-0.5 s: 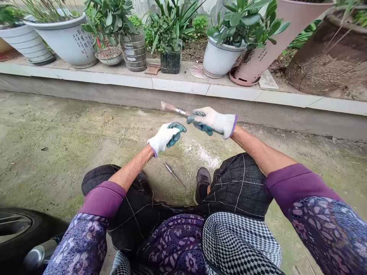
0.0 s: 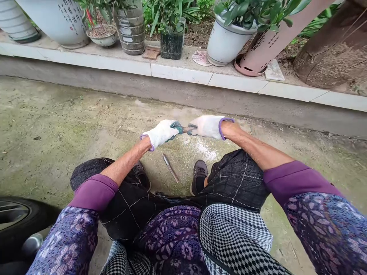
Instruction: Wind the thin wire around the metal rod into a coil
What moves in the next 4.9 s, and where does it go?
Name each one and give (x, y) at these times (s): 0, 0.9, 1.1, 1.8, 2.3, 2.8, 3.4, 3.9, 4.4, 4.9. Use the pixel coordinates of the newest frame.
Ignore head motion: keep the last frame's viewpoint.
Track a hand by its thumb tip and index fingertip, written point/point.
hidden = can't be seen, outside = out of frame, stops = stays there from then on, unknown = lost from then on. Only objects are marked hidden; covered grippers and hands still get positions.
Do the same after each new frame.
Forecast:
metal rod with wire coil: (187, 129) (188, 130) (188, 120) (184, 138) (183, 114) (185, 125) (184, 132) (186, 112) (181, 115) (181, 106)
thin silver wire: (181, 114) (182, 131) (181, 132) (177, 138) (177, 114) (178, 122) (179, 131) (179, 114) (177, 113) (177, 110)
slim metal rod with silver tip: (171, 168) (166, 171) (167, 171) (153, 173) (152, 173) (150, 173) (149, 174) (146, 170) (144, 170) (143, 170)
left hand: (180, 132)/(181, 134) (176, 128)/(179, 130) (181, 126)/(182, 128) (172, 130)/(176, 130) (178, 127)/(181, 129) (179, 131)/(180, 132) (175, 129)/(179, 129) (177, 127)/(181, 128) (177, 122)/(176, 125) (176, 107)/(178, 105)

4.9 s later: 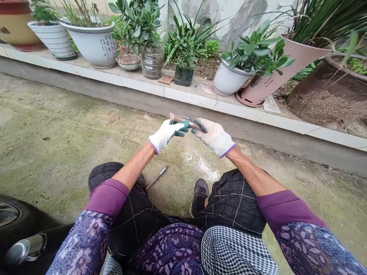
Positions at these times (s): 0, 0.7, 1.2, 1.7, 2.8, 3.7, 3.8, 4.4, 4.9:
metal rod with wire coil: (192, 125) (193, 125) (193, 129) (195, 142) (195, 151) (189, 138) (192, 149) (193, 132) (190, 133)
thin silver wire: (188, 128) (188, 125) (189, 128) (192, 142) (192, 151) (184, 136) (187, 148) (186, 138) (184, 129)
left hand: (188, 125)/(189, 124) (186, 137)/(190, 136) (183, 140)/(186, 140) (188, 149)/(189, 149) (186, 155)/(187, 155) (182, 144)/(182, 147) (182, 148)/(184, 149) (190, 141)/(191, 141) (185, 137)/(184, 134)
right hand: (193, 133)/(191, 126) (192, 129)/(191, 131) (192, 134)/(191, 135) (195, 148)/(196, 148) (197, 155)/(199, 153) (191, 146)/(189, 147) (195, 155)/(193, 156) (197, 138)/(198, 137) (187, 136)/(187, 140)

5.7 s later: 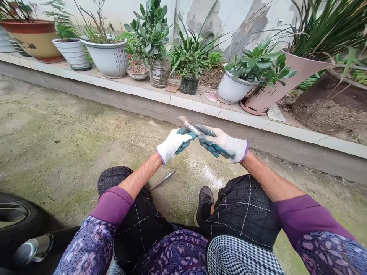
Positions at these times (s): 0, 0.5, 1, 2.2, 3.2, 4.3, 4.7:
metal rod with wire coil: (197, 132) (197, 128) (195, 127) (200, 157) (200, 131) (200, 131) (194, 133)
left hand: (199, 135)/(191, 138) (198, 132)/(192, 135) (199, 129)/(192, 134) (192, 158)/(193, 159) (199, 140)/(200, 135) (202, 133)/(201, 131) (197, 135)/(195, 132)
right hand: (197, 139)/(191, 131) (198, 138)/(194, 123) (198, 136)/(193, 123) (198, 158)/(200, 157) (200, 139)/(202, 139) unknown

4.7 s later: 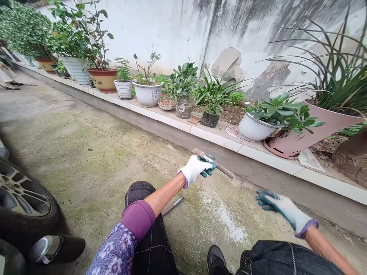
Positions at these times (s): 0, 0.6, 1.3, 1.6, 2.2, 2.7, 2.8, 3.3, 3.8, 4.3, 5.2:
metal rod with wire coil: (214, 163) (217, 157) (232, 160) (227, 193) (231, 163) (223, 179) (226, 169) (227, 158) (225, 183) (220, 163) (222, 165)
thin silver wire: hidden (212, 154) (226, 157) (221, 190) (225, 161) (223, 158) (223, 158) (221, 156) (221, 182) (214, 162) (216, 163)
slim metal rod with silver tip: (173, 206) (173, 206) (177, 204) (178, 205) (176, 207) (175, 203) (175, 205) (177, 207) (181, 190) (178, 203) (181, 198)
left hand: (217, 166)/(215, 162) (221, 163)/(221, 161) (218, 169)/(219, 171) (217, 182)/(219, 184) (217, 174)/(220, 175) (216, 181)/(215, 183) (219, 176)/(218, 178) (215, 173)/(216, 173) (216, 180)/(216, 182) (213, 172)/(214, 172) (214, 177)/(216, 177)
right hand: (258, 186)/(253, 185) (226, 165)/(222, 156) (231, 165)/(228, 167) (232, 197)/(231, 199) (231, 167)/(229, 170) (229, 186)/(229, 186) (229, 175)/(229, 175) (224, 162)/(227, 165) (232, 190)/(232, 191) (220, 168)/(222, 169) (220, 172)/(221, 172)

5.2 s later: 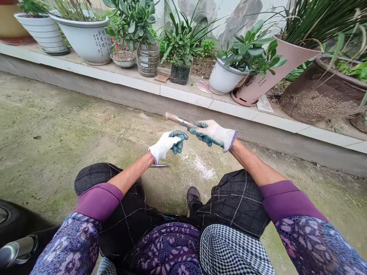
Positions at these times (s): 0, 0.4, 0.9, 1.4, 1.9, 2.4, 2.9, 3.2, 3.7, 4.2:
metal rod with wire coil: (190, 126) (190, 156) (191, 127) (191, 153) (190, 133) (189, 140) (190, 138) (188, 130) (187, 150) (188, 132)
thin silver wire: (184, 125) (184, 156) (185, 126) (185, 153) (185, 146) (184, 139) (187, 138) (179, 128) (182, 150) (182, 131)
left hand: (184, 140)/(186, 139) (181, 143)/(185, 143) (186, 140)/(188, 141) (180, 143)/(183, 144) (185, 140)/(184, 142) (181, 140)/(184, 141) (185, 145)/(185, 147) (183, 140)/(186, 141) (178, 142)/(182, 142) (184, 141)/(186, 141)
right hand: (188, 133)/(190, 133) (195, 160)/(196, 160) (192, 133)/(195, 133) (195, 158)/(196, 159) (190, 137)/(192, 137) (191, 146)/(190, 146) (194, 143)/(195, 142) (189, 135)/(190, 134) (193, 156)/(193, 157) (191, 137)/(192, 136)

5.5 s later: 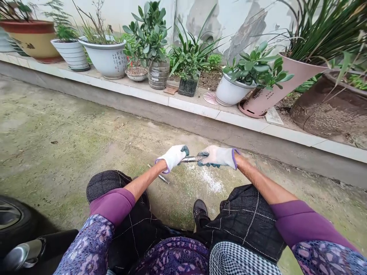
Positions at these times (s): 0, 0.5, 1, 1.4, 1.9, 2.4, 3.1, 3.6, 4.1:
metal rod with wire coil: (194, 159) (194, 154) (194, 149) (199, 135) (192, 148) (197, 163) (191, 135) (193, 139) (194, 160)
thin silver wire: (190, 159) (186, 173) (191, 149) (194, 135) (186, 147) (186, 142) (186, 133) (187, 137) (190, 161)
slim metal rod with silver tip: (159, 174) (157, 171) (155, 174) (157, 176) (160, 178) (172, 173) (168, 170) (168, 171) (163, 174)
left hand: (185, 155)/(188, 156) (185, 167)/(184, 169) (190, 158)/(190, 159) (194, 151)/(194, 151) (187, 153)/(186, 155) (191, 165)/(191, 166) (189, 144)/(190, 143) (188, 147)/(188, 150) (186, 159)/(186, 161)

